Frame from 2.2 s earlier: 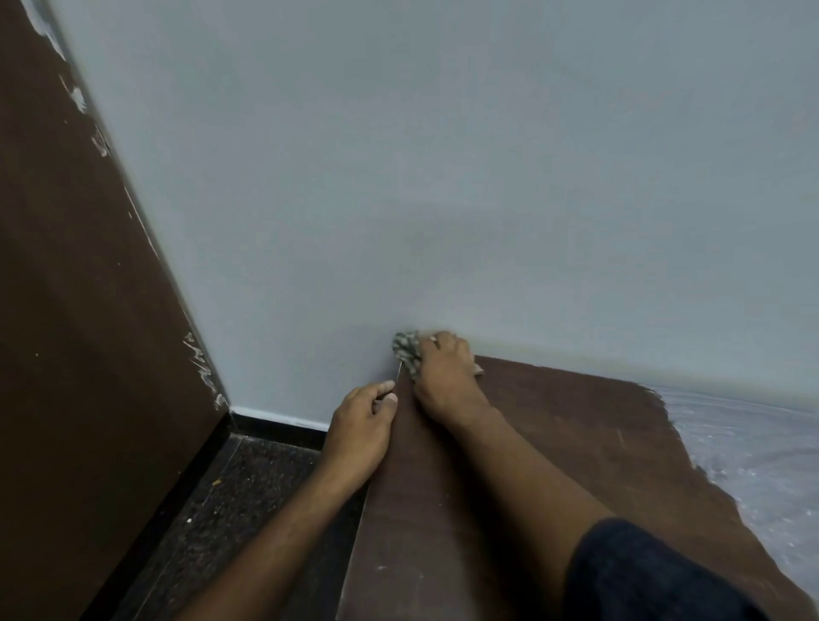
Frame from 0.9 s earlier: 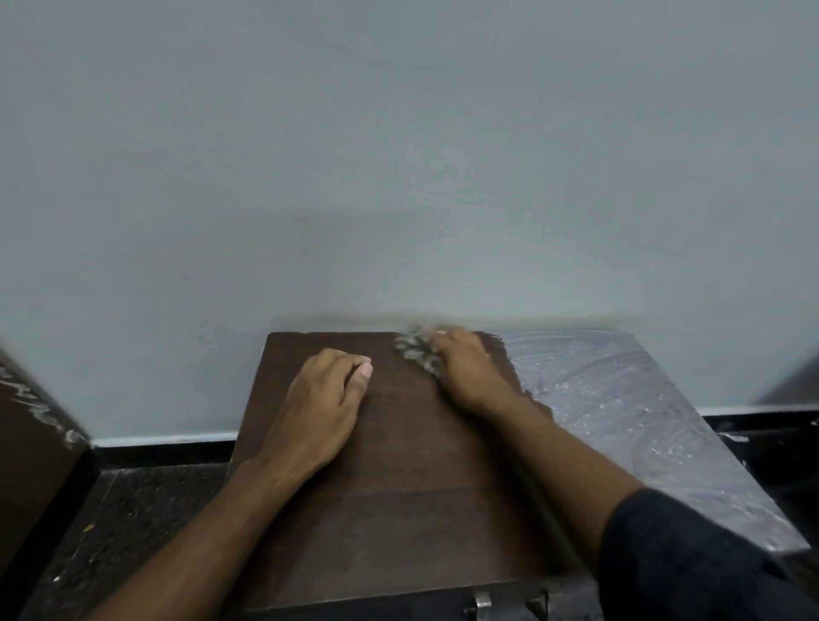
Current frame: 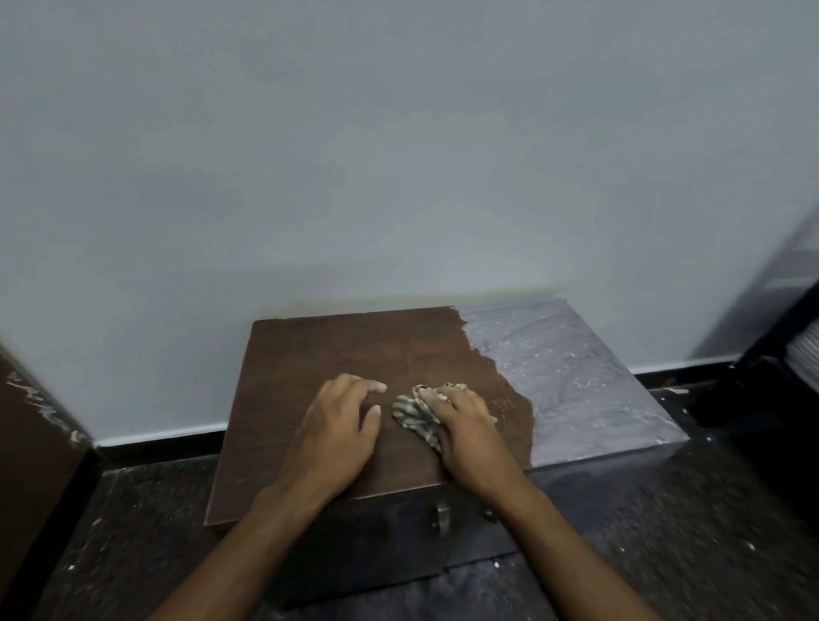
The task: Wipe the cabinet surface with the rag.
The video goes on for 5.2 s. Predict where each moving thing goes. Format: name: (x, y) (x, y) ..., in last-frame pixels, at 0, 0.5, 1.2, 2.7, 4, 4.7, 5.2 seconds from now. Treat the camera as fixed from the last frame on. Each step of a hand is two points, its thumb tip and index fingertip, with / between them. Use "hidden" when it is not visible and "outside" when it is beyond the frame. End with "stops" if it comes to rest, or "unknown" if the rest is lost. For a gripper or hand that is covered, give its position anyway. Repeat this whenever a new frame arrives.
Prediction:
green striped rag: (422, 411) (544, 395) (512, 365) (466, 304) (448, 328) (406, 324) (449, 374)
left hand: (376, 407)/(385, 386) (481, 424)/(485, 405) (495, 372)/(488, 350) (434, 323)/(429, 302) (390, 344)/(396, 331) (404, 335)/(398, 320) (433, 346)/(434, 334)
right hand: (432, 420)/(420, 385) (560, 407)/(550, 372) (519, 373)/(510, 346) (468, 310)/(464, 298) (445, 333)/(435, 317) (403, 331)/(396, 316) (442, 377)/(427, 366)

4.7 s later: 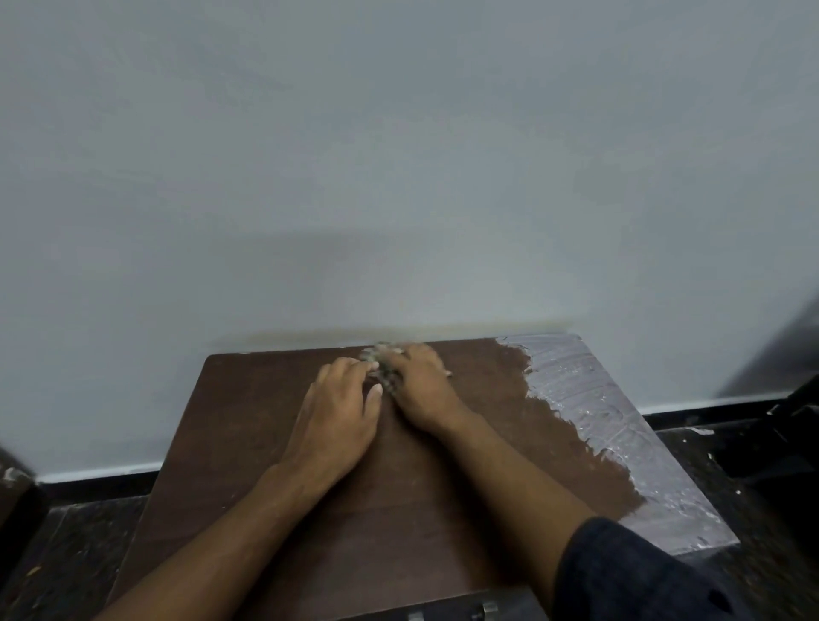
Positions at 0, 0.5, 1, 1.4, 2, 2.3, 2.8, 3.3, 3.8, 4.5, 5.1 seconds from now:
green striped rag: (386, 364) (431, 440) (488, 491) (506, 514) (571, 516) (667, 524) (624, 513) (637, 485) (640, 450) (601, 417) (563, 382)
left hand: (377, 386)/(373, 365) (412, 403)/(415, 385) (446, 485)/(447, 453) (463, 498)/(463, 468) (534, 509)/(535, 486) (556, 506)/(560, 483) (578, 509)/(580, 484) (600, 484)/(597, 451) (620, 460)/(611, 436) (570, 428)/(565, 400) (528, 390)/(520, 370)
right hand: (381, 374)/(376, 353) (420, 447)/(405, 424) (502, 510)/(486, 463) (518, 528)/(500, 478) (583, 543)/(570, 483) (683, 539)/(668, 490) (609, 526)/(610, 477) (637, 507)/(619, 457) (658, 466)/(645, 429) (596, 426)/(591, 386) (524, 392)/(516, 357)

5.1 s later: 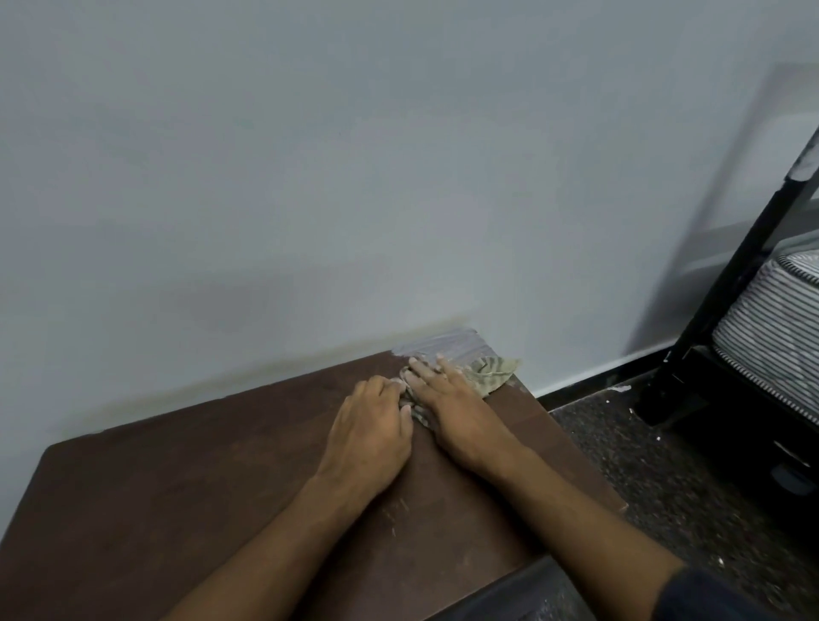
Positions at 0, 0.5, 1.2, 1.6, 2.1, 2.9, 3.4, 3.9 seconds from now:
green striped rag: (454, 382) (430, 344) (455, 332) (493, 395) (452, 335) (432, 377) (442, 350) (464, 440)
left hand: (412, 401)/(406, 381) (393, 394)/(389, 369) (441, 369)/(433, 339) (451, 375)/(445, 349) (435, 378)/(434, 351) (396, 368)/(391, 363) (416, 376)/(413, 366) (387, 433)/(393, 422)
right hand: (418, 401)/(406, 366) (409, 355)/(404, 331) (466, 334)/(460, 323) (502, 407)/(494, 371) (456, 339)/(462, 318) (388, 408)/(381, 398) (443, 359)/(436, 334) (453, 455)/(438, 412)

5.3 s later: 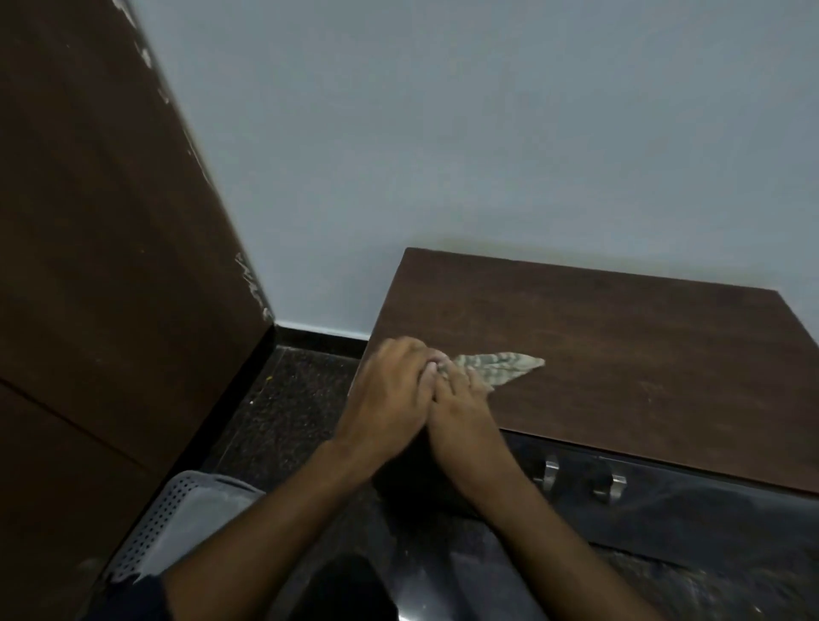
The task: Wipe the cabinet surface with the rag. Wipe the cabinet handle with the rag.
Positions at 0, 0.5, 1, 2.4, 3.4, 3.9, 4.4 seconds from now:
green striped rag: (476, 370) (411, 360) (526, 392) (779, 533) (667, 505) (585, 530) (571, 545)
left hand: (431, 364)/(438, 358) (339, 368)/(349, 361) (473, 395)/(478, 384) (609, 543)/(616, 486) (554, 516)/(570, 516) (577, 503)/(566, 512) (562, 500)/(564, 499)
right hand: (430, 411)/(425, 382) (359, 402)/(355, 373) (506, 427)/(488, 389) (804, 555)/(803, 491) (682, 536)/(687, 489) (587, 552)/(592, 501) (586, 540)/(579, 535)

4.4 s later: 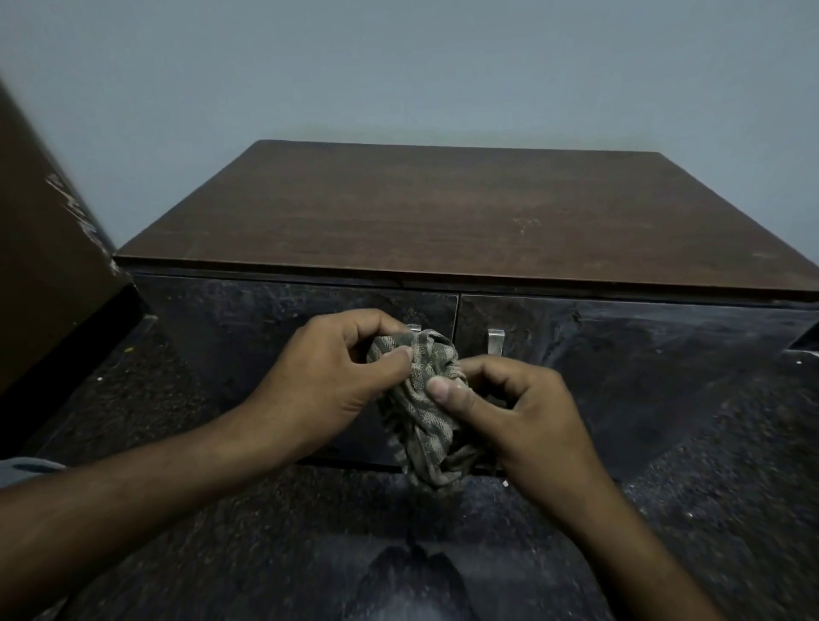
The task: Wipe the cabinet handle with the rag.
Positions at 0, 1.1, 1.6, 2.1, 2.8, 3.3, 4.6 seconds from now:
green striped rag: (425, 403) (433, 426) (396, 450) (410, 435) (408, 431) (413, 446) (397, 409)
left hand: (414, 351)/(417, 349) (398, 367)/(419, 356) (413, 419)/(409, 451) (424, 386)/(395, 410) (404, 398)/(412, 408) (407, 415)/(410, 397) (403, 332)/(396, 348)
right hand: (437, 384)/(434, 388) (449, 388)/(454, 386) (436, 427)/(447, 402) (431, 411)/(423, 396) (434, 384)/(422, 358) (445, 365)/(424, 434) (393, 458)/(414, 460)

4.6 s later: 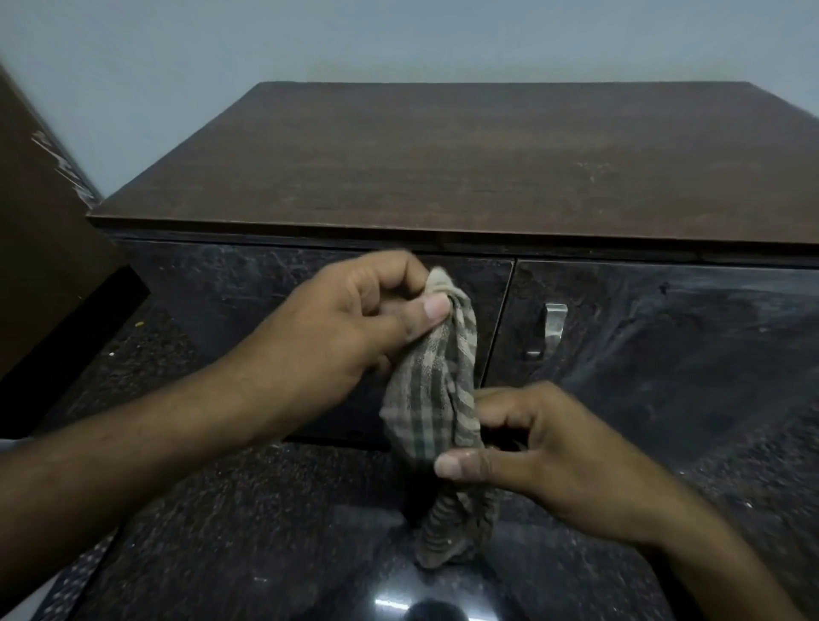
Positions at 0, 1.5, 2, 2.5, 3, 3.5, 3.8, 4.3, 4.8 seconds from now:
green striped rag: (439, 403) (473, 310) (470, 311) (466, 311) (483, 325) (472, 360) (445, 294) (430, 303) (428, 316)
left hand: (448, 308)/(439, 328) (433, 296)/(422, 294) unknown
right hand: (435, 463)/(456, 460) (481, 313)/(477, 275) unknown

